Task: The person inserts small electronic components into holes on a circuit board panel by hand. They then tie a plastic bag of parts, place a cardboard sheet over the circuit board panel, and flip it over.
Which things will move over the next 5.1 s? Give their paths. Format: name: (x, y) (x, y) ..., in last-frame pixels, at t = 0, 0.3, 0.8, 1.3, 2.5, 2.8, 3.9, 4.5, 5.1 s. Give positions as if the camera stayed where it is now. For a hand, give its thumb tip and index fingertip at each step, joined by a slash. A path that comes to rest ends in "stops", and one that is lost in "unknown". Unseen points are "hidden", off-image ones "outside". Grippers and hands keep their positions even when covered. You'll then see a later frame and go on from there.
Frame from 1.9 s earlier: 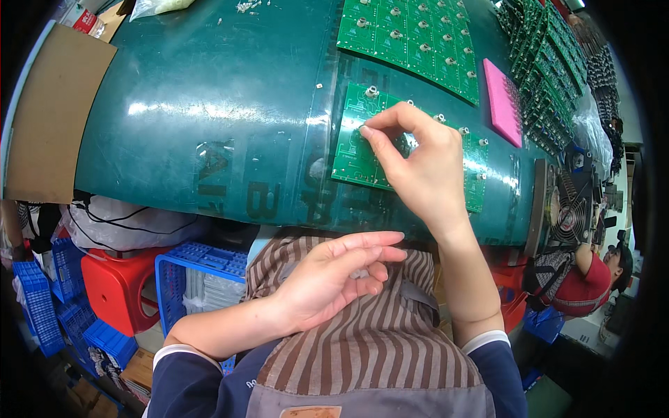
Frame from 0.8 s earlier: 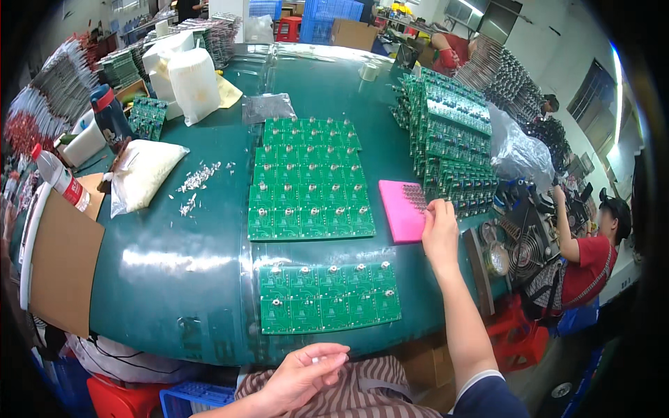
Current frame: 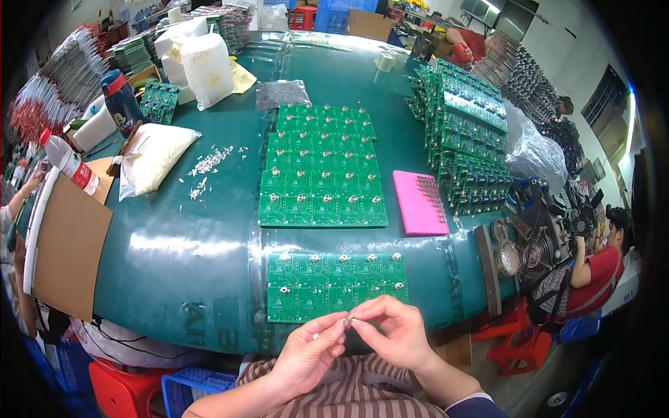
small electronic component with leads: (348, 321) (341, 321) (315, 285) stops
small electronic component with leads: hidden hidden hidden hidden (442, 210) (438, 213) (361, 323) (357, 303) (347, 281)
handful of small white plastic spacers: (316, 335) (311, 340) (332, 366) (331, 351) (318, 356) (328, 344) (323, 339) (338, 353) (338, 357)
left hand: (338, 324)/(344, 313) (334, 330)/(340, 312) (334, 345)/(351, 339) (327, 333)/(346, 348) (343, 345)/(353, 340) (354, 334)/(362, 328) (349, 327)/(355, 319) (348, 333)/(358, 322) (342, 337)/(358, 335)
right hand: (358, 323)/(360, 316) (350, 325)/(350, 321) (326, 284)/(329, 281) (327, 281)/(330, 277) (442, 213)/(448, 212) (439, 219)/(444, 218) (364, 328)/(372, 323) (365, 305)/(366, 302) (354, 280)/(356, 278)

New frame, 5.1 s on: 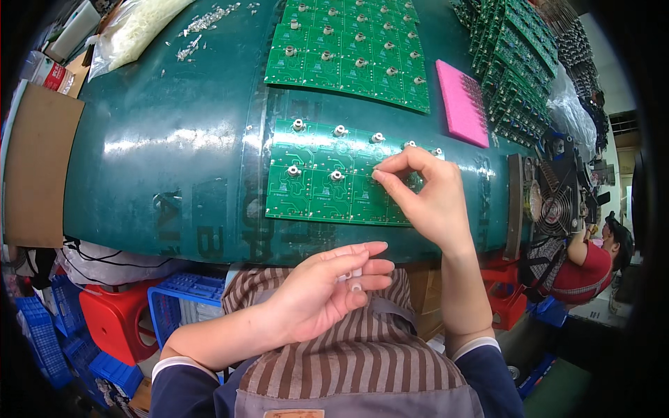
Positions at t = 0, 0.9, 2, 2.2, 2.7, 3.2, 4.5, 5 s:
clear plastic bag of white parts: (134, 28) (134, 28) (134, 28) (134, 28) (134, 28) (134, 28) (139, 32) (165, 5)
small electronic component with leads: hidden hidden (415, 231) (411, 231) (415, 185) (407, 181) (392, 183) hidden
handful of small white plastic spacers: (352, 277) (349, 283) (364, 244) (363, 245) (357, 268) hidden hidden hidden
left hand: (362, 250)/(378, 250) (362, 250)/(382, 245) (386, 231)/(396, 222) (388, 236)/(398, 221) (371, 231)/(386, 233) (32, 207)/(47, 198) (105, 53)/(101, 67) (137, 51)/(137, 56)
right hand: (385, 174)/(387, 172) (384, 185)/(391, 181) (420, 237)/(426, 228) (415, 240)/(420, 231) (422, 188)/(426, 185) (415, 182)/(418, 178) (237, 71)/(240, 68) (115, 43)/(129, 35)

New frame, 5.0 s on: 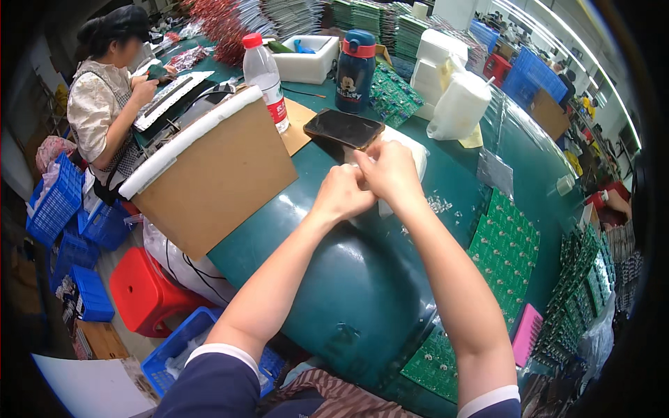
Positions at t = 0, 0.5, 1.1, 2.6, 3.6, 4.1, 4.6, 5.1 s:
clear plastic bag of white parts: (410, 162) (395, 171) (397, 160) (384, 173) (378, 161) (381, 158) (385, 164) (388, 155)
left hand: (375, 187)/(368, 185) (363, 174)/(368, 150) (360, 161)/(368, 153) (361, 152)/(359, 137) (335, 112)/(325, 116) (366, 166)/(364, 149) (356, 162)/(356, 152) (358, 160)/(357, 153)
right hand: (359, 157)/(371, 158) (376, 156)/(381, 160) (375, 187)/(379, 176) (371, 154)/(373, 142) (360, 166)/(373, 179) (361, 152)/(369, 152) (331, 187)/(337, 172) (365, 182)/(368, 165)

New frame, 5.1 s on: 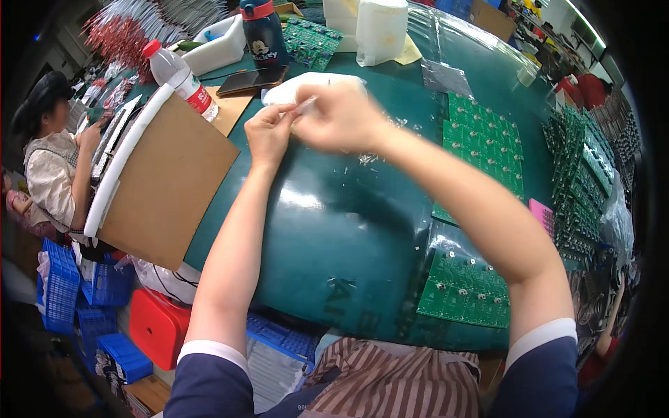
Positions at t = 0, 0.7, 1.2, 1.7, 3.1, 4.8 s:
clear plastic bag of white parts: (319, 94) (327, 119) (332, 121) (328, 112) (315, 113) (335, 97)
left hand: (295, 111)/(292, 106) (306, 112)/(300, 109) (301, 112)/(301, 108) (305, 110)/(301, 108) (307, 129)/(285, 139) (368, 134)/(360, 135)
right hand: (299, 126)/(297, 109) (309, 119)/(307, 103) (314, 118)/(310, 119) (335, 121)/(314, 117) (309, 127)/(321, 105) (364, 56)/(361, 56)

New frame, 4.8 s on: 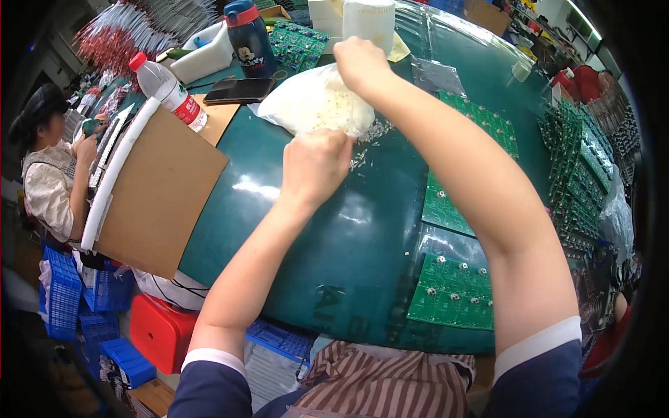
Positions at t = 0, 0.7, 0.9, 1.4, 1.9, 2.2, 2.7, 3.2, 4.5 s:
clear plastic bag of white parts: (317, 103) (344, 100) (341, 100) (344, 95) (353, 94) (335, 94) stops
brown cardboard sheet with white edge: (155, 188) (155, 188) (155, 188) (155, 188) (155, 188) (155, 188) (147, 185) (446, 307) (465, 253)
left hand: (349, 140)/(342, 142) (335, 69)/(339, 80) (334, 75)/(337, 72) (356, 52)/(346, 57) (360, 28)/(349, 48) (282, 88)/(273, 73) (94, 225)/(79, 226) outside (427, 285)/(414, 246)
right hand: (345, 61)/(343, 60) (353, 58)/(351, 41) (383, 92)/(383, 78) (481, 232)/(480, 215) (387, 123)/(403, 112) (393, 148)/(384, 141) (497, 189)/(490, 180) (572, 300)/(536, 270) (514, 295)/(532, 267)

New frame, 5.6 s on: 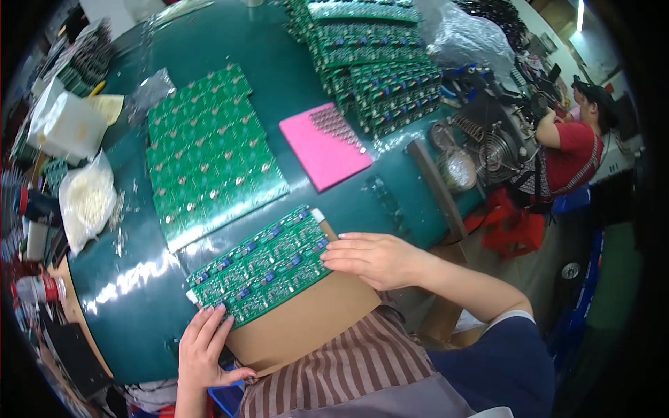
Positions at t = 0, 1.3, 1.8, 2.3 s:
brown cardboard sheet with white edge: (293, 308) (279, 297) stops
left hand: (260, 373)/(229, 325) (152, 381)/(150, 377) (173, 373)/(171, 366) (168, 389)/(163, 387)
right hand: (354, 272)/(330, 262) (500, 175)/(490, 178) (473, 138)/(467, 136) (498, 135)/(493, 132)

